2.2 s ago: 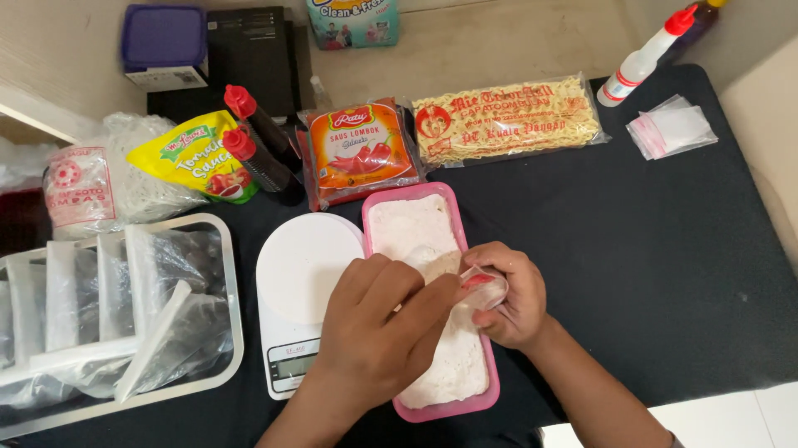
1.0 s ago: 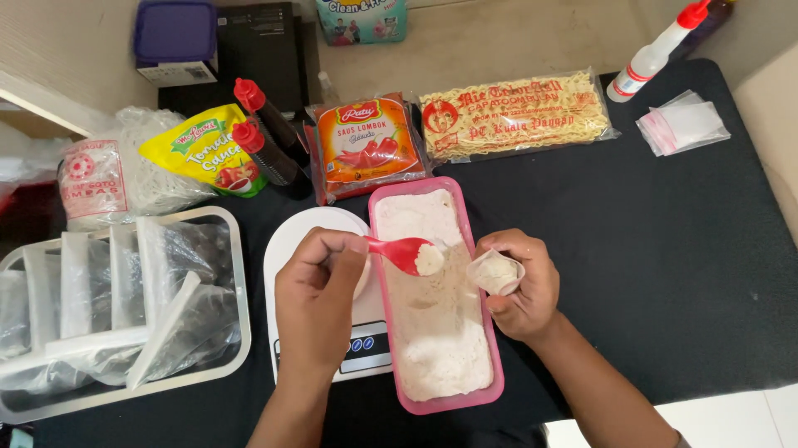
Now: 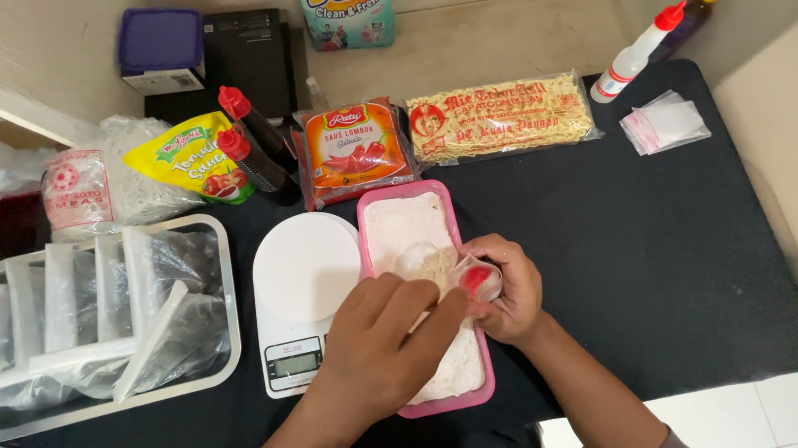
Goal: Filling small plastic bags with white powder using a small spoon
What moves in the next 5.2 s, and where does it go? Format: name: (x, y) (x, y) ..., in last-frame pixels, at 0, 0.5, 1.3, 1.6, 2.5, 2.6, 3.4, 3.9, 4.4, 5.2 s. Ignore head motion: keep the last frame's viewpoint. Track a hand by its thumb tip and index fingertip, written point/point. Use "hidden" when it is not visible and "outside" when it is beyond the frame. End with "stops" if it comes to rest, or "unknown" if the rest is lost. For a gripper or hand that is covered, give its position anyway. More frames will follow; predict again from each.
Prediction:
small red plastic spoon: (473, 280) (479, 291) (408, 258) (409, 265) (402, 258) (427, 268) (474, 283) (458, 278) (396, 257) (390, 264)
left hand: (463, 305)/(463, 294) (446, 294)/(467, 300) (396, 255)/(393, 258) (398, 258)/(395, 262) (358, 253)/(364, 266) (387, 263)/(391, 277) (455, 288)/(459, 295) (446, 288)/(441, 294) (389, 264)/(383, 265) (367, 260)/(369, 264)
right hand: (473, 318)/(471, 252) (479, 321)/(474, 254) (497, 301)/(483, 240) (494, 301)/(482, 240) (476, 313)/(474, 253) (474, 314)/(472, 252) (479, 320)/(477, 254) (479, 318)/(477, 255) (483, 305)/(481, 247) (481, 306)/(479, 245)

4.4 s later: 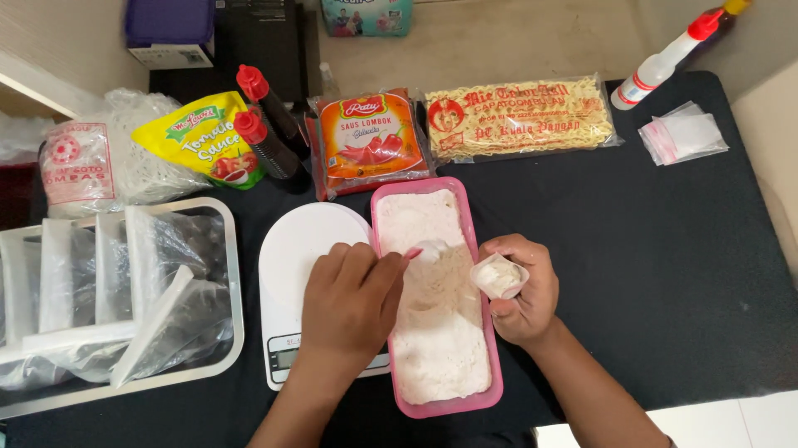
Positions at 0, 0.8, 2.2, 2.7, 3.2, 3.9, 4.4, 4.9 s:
small red plastic spoon: (413, 254) (404, 260) (500, 286) (503, 284) (501, 286) (419, 252) (404, 253) (446, 271)
left hand: (406, 260)/(399, 261) (381, 255)/(382, 259) (458, 294)/(479, 299) (484, 310)/(492, 295) (502, 322)/(492, 306) (416, 252)/(406, 254) (376, 245)/(381, 253) (413, 259)/(411, 277)
right hand: (499, 308)/(497, 249) (498, 309)/(496, 246) (486, 327)/(489, 254) (496, 325)/(490, 256) (511, 319)/(488, 257) (519, 306)/(497, 245) (507, 315)/(491, 254) (490, 314)/(475, 253)

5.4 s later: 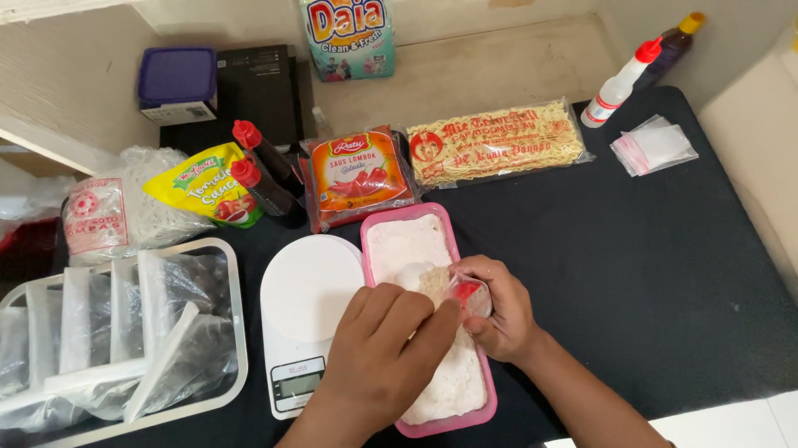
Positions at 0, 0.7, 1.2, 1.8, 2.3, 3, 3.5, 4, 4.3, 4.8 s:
small red plastic spoon: (463, 292) (471, 302) (403, 300) (399, 299) (412, 288) (473, 309) (469, 303) (410, 311) hidden hidden
small clear zip bag of white powder: (471, 297) (476, 301) (481, 293) (483, 291) (475, 301) (479, 301) (480, 302) (496, 294) (482, 316) (452, 299)
left hand: (451, 311)/(454, 307) (460, 318)/(456, 317) (399, 298)/(390, 301) (375, 293)/(377, 302) (377, 279)/(379, 295) (440, 309)/(464, 316) (440, 307)/(451, 308) (401, 304)/(395, 308) (421, 322)/(426, 291) (428, 309)/(435, 314)
right hand: (473, 325)/(458, 267) (486, 330)/(469, 272) (492, 318)/(475, 265) (492, 317)/(475, 258) (471, 333)/(470, 270) (476, 335)/(471, 270) (480, 337)/(471, 272) (541, 285)/(469, 262) (530, 330)/(440, 269) (436, 329)/(440, 306)

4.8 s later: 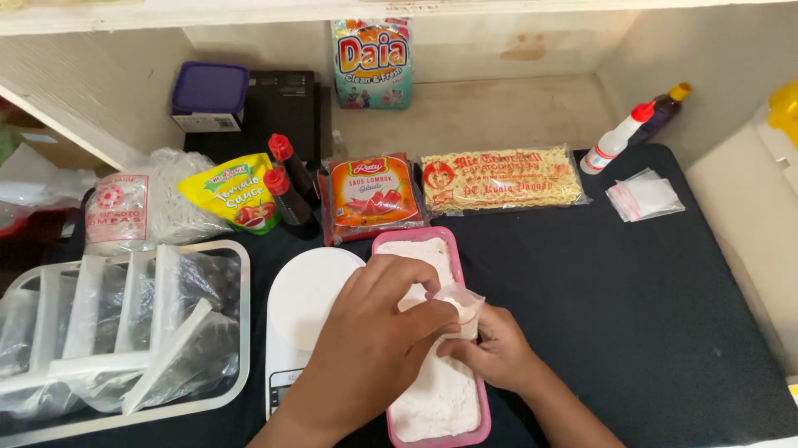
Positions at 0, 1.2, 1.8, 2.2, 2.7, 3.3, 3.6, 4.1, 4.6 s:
small clear zip bag of white powder: (460, 315) (455, 314) (447, 306) (439, 305) (439, 313) (431, 315) (426, 319) (429, 320) (436, 308)
left hand: (443, 317)/(450, 322) (441, 301)/(439, 300) (439, 328)/(446, 301) (428, 328)/(431, 302) (427, 328)/(424, 324) (408, 305)/(406, 302) (403, 302)/(399, 307) (401, 310)/(396, 312) (410, 311)/(408, 311)
right hand: (439, 346)/(444, 324) (450, 340)/(440, 311) (456, 322)/(434, 301) (452, 320)/(432, 287) (465, 309)/(438, 291) (458, 302)/(440, 288) (452, 308)/(428, 294) (455, 304)/(434, 289) (423, 313)/(427, 300)

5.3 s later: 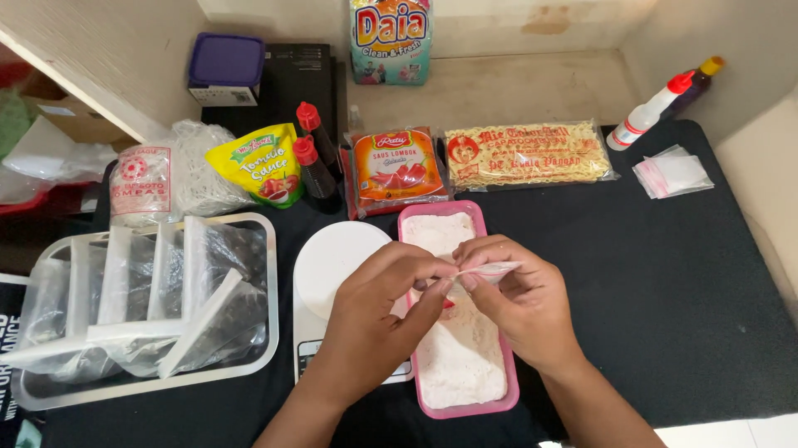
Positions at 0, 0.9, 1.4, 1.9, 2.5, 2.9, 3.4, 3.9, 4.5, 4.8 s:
small clear zip bag of white powder: (484, 275) (489, 279) (483, 286) (478, 282) (466, 282) (454, 276) (446, 272) (445, 275) (442, 267) (442, 268)
left hand: (447, 283)/(456, 271) (450, 280)/(449, 283) (443, 288)/(441, 280) (439, 285)/(437, 283) (434, 282)/(431, 280) (426, 277)/(424, 276) (421, 273)/(418, 271) (410, 279)/(416, 275) (409, 265)/(410, 266) (413, 267)/(415, 268)
right hand: (465, 276)/(463, 272) (462, 278)/(465, 282) (456, 281)/(457, 281) (459, 277)/(460, 277) (458, 275)/(457, 276) (463, 270)/(459, 266) (467, 266)/(465, 264) (472, 265)/(468, 264) (481, 261)/(477, 256) (478, 260)/(478, 256)

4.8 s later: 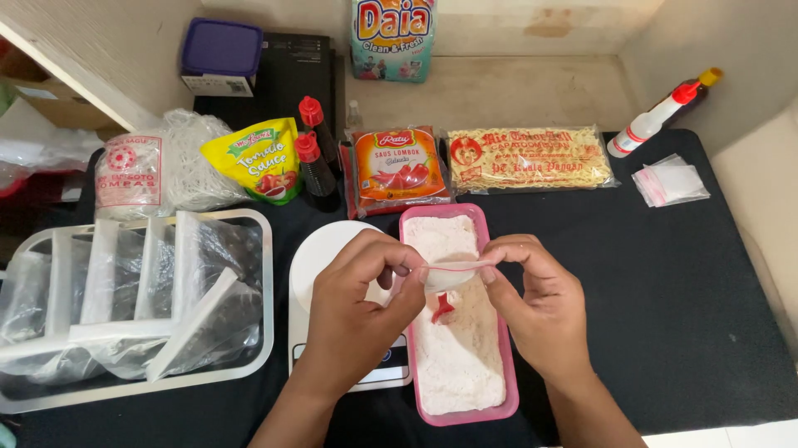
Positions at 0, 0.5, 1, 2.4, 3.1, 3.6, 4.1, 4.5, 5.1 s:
small clear zip bag of white powder: (449, 275) (460, 279) (453, 277) (493, 243) (491, 188) stops
left hand: (421, 273)/(422, 275) (452, 298)/(443, 264) (439, 274)/(434, 274) (475, 221)/(477, 216) (475, 162)/(479, 169) (479, 162)/(477, 171) (472, 167)/(465, 175) (398, 253)/(410, 235) (394, 274)/(408, 262)
right hand: (485, 267)/(484, 263) (493, 270)/(493, 267) (464, 284)/(461, 267) (529, 217)/(530, 223) (511, 172)/(512, 169) (513, 165)/(516, 162) (525, 172)/(528, 161) (511, 249)/(502, 232) (576, 214)/(568, 206)

